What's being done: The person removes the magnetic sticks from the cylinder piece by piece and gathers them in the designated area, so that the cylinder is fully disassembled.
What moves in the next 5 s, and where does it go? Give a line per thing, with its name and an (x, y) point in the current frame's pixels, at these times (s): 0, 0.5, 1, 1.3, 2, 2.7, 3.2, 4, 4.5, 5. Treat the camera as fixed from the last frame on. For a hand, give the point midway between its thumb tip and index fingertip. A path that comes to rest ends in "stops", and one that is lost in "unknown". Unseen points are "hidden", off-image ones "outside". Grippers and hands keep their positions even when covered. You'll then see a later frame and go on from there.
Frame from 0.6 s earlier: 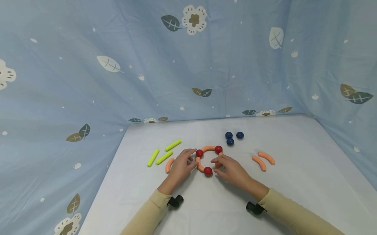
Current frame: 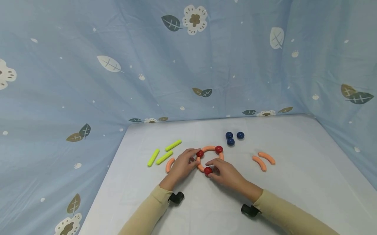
red magnetic ball: (208, 172) (208, 172) (218, 173) (233, 162) (241, 143) (240, 143) (238, 146) stops
red magnetic ball: (200, 153) (200, 154) (200, 154) (200, 154) (200, 154) (200, 154) (200, 154) (200, 162) stops
curved orange magnetic stick: (200, 165) (200, 165) (200, 165) (200, 165) (200, 165) (200, 165) (200, 165) (206, 174) stops
left hand: (200, 157) (199, 157) (199, 157) (199, 158) (199, 157) (199, 157) (199, 157) (200, 164) stops
right hand: (207, 173) (205, 175) (216, 175) (231, 163) (240, 144) (240, 144) (239, 146) (227, 159) (214, 173) (204, 176)

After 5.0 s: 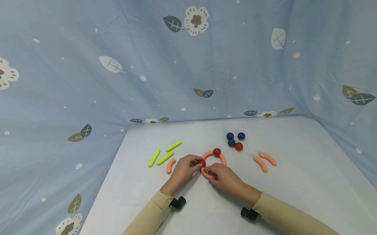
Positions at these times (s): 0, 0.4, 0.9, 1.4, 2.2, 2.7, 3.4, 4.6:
red magnetic ball: (202, 164) (202, 164) (202, 164) (202, 164) (202, 164) (202, 164) (202, 164) (196, 181)
red magnetic ball: (217, 152) (217, 152) (217, 152) (217, 152) (217, 152) (217, 152) (217, 152) (203, 161)
curved orange magnetic stick: (207, 175) (207, 175) (214, 177) (236, 172) (250, 169) (250, 169) hidden (251, 169)
curved orange magnetic stick: (223, 160) (223, 160) (223, 160) (223, 160) (223, 160) (223, 160) (224, 161) (213, 165)
curved orange magnetic stick: (207, 154) (207, 154) (207, 154) (207, 154) (207, 154) (207, 154) (207, 154) (195, 173)
right hand: (205, 177) (205, 177) (214, 179) (237, 174) (252, 172) (248, 169) (225, 164) (211, 166)

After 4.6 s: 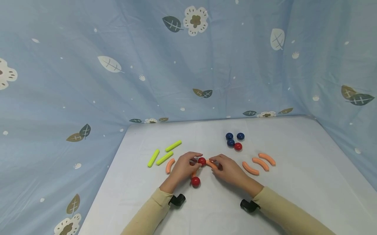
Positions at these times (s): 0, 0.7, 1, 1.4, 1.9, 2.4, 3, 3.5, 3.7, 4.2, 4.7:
red magnetic ball: (196, 181) (195, 182) (195, 182) (195, 182) (195, 182) (195, 182) (195, 182) (195, 182) (192, 177) (191, 163) (192, 162)
red magnetic ball: (202, 161) (202, 162) (202, 162) (203, 162) (203, 162) (202, 162) (202, 162) (203, 163) (207, 163) (211, 164) (211, 165)
curved orange magnetic stick: (213, 165) (213, 165) (219, 161) (228, 155) (229, 155) (229, 155) (232, 157) stops
curved orange magnetic stick: (194, 173) (194, 174) (194, 173) (194, 173) (194, 173) (194, 173) (194, 173) (195, 170) (197, 166) (201, 161) (201, 161)
right hand: (210, 167) (211, 166) (217, 162) (227, 156) (228, 157) (225, 155) (206, 162) (200, 166) (203, 165) (208, 167) (208, 167)

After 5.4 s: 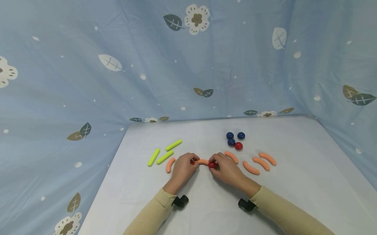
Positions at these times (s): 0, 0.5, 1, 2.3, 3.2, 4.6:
red magnetic ball: (212, 165) (219, 151) (218, 144) stops
right hand: (209, 168) (216, 152) (216, 145) (218, 146) (199, 163) (207, 164)

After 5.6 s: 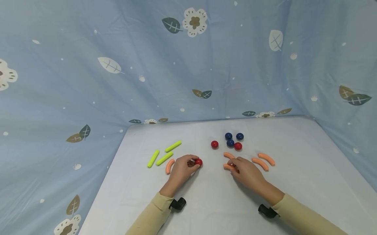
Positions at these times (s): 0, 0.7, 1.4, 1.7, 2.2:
red magnetic ball: (199, 163) (199, 163) (196, 159) (187, 152) (181, 149)
left hand: (198, 164) (197, 163) (196, 161) (186, 154) (180, 149)
right hand: (229, 169) (229, 169) (219, 169) (213, 174) (210, 178)

